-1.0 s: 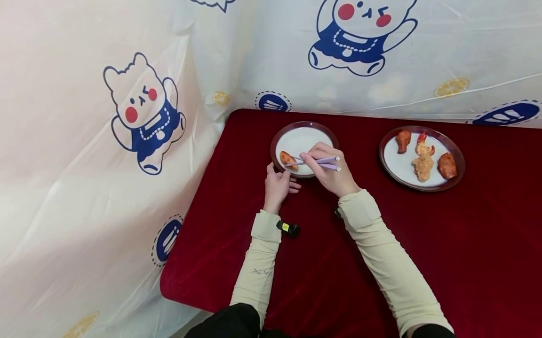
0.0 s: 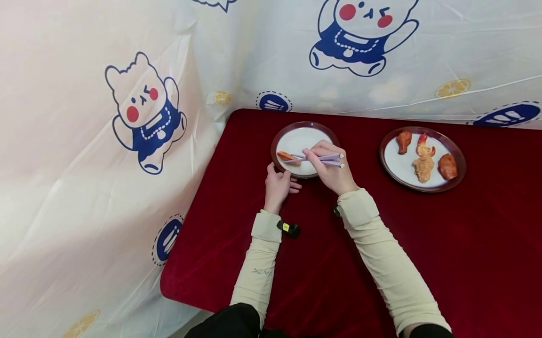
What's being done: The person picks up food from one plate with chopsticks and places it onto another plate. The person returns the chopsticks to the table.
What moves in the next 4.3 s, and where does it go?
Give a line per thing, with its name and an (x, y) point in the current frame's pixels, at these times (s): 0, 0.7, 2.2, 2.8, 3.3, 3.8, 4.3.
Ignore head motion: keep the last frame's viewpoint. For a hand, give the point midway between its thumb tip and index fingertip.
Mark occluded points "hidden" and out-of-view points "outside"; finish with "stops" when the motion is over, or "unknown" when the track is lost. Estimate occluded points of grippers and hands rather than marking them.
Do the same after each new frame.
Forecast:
pair of lavender chopsticks: (312, 160) (334, 153) (336, 162) (338, 163) (341, 163) (350, 163) (369, 163)
light orange chicken wing: (288, 158) (294, 152) (295, 157) (295, 158) (298, 156) (306, 153) (323, 149)
right hand: (297, 156) (326, 142) (336, 152) (336, 154) (340, 154) (351, 154) (373, 155)

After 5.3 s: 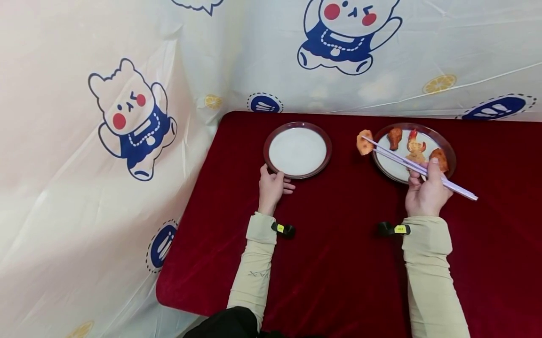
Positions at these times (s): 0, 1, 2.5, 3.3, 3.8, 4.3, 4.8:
pair of lavender chopsticks: (417, 167) (448, 174) (453, 183) (454, 180) (453, 180) (452, 181) (448, 180)
light orange chicken wing: (365, 143) (394, 143) (393, 162) stops
right hand: (424, 160) (455, 169) (460, 175) (454, 167) (449, 167) (447, 167) (436, 167)

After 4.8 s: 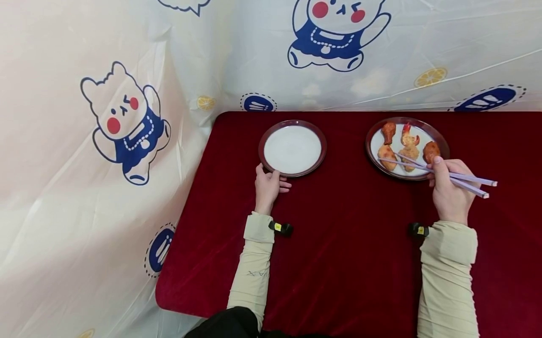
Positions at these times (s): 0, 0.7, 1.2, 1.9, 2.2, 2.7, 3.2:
pair of lavender chopsticks: (439, 172) (442, 172) (442, 173) (404, 177) (378, 192) (348, 216) hidden
right hand: (427, 160) (431, 160) (430, 160) (387, 170) (358, 190) (334, 221) unknown

